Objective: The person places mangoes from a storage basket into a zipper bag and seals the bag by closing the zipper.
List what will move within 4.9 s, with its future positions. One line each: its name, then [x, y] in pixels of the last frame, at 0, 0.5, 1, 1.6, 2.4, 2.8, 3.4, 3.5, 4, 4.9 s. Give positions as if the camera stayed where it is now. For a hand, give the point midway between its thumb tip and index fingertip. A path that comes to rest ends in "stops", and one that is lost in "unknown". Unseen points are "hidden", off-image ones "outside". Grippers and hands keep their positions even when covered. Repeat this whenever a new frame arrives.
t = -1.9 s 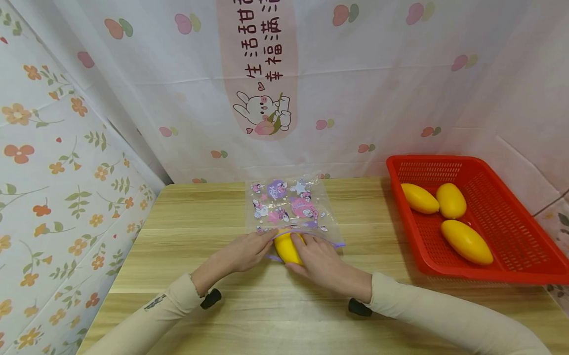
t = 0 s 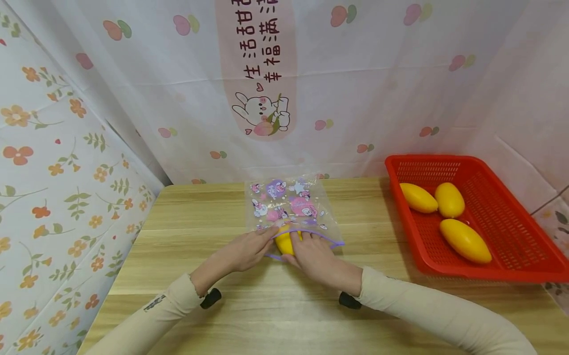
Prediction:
yellow mango: [288, 244] [292, 248] [292, 247] [289, 240] [288, 232] [289, 230] [291, 235] stops
right hand: [290, 248] [296, 256] [297, 253] [295, 248] [292, 245] [292, 244] [304, 250] [304, 250] [302, 249] [320, 247]

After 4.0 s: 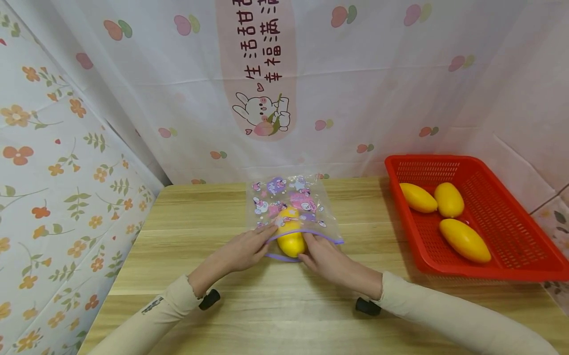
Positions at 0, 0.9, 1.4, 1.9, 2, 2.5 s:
right hand: [303, 249] [320, 247] [345, 228] [369, 213] [374, 211] [395, 195]

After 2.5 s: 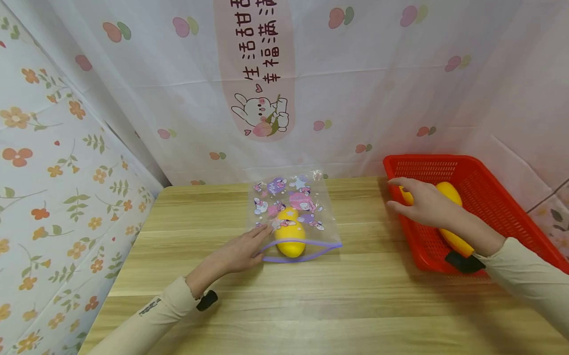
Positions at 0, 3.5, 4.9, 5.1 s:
yellow mango: [461, 240] [457, 217] [430, 199] [425, 197]
right hand: [393, 195] [458, 212] [432, 199] [428, 197]

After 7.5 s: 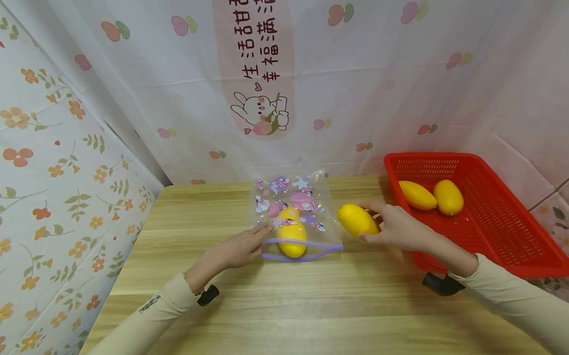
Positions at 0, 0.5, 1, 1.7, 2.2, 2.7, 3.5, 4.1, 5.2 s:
yellow mango: [359, 223] [351, 234] [345, 242] [336, 257] [330, 268] [326, 273] [323, 275] [321, 274] [320, 271]
right hand: [361, 224] [352, 233] [346, 242] [336, 257] [330, 268] [325, 270] [321, 272] [318, 272] [319, 267]

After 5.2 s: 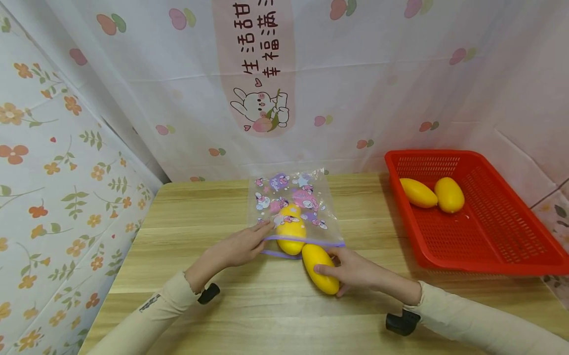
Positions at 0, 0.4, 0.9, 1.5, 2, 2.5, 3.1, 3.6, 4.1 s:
yellow mango: [321, 269] [321, 269] [321, 268] [319, 265] [318, 261] [317, 258] [316, 256] [315, 252] [314, 247]

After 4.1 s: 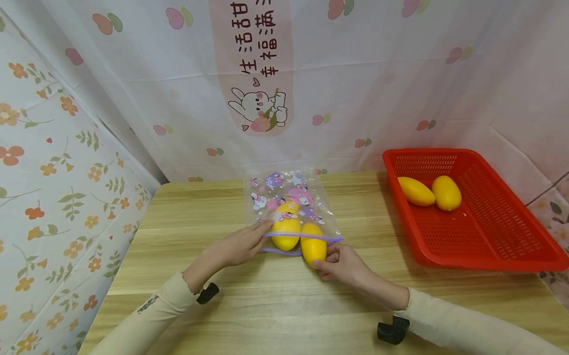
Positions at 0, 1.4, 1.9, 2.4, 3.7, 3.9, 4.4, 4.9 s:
yellow mango: [313, 246] [314, 237] [313, 235] stops
right hand: [321, 262] [319, 259] [316, 257] [316, 255] [317, 255] [321, 260] [337, 257] [355, 235]

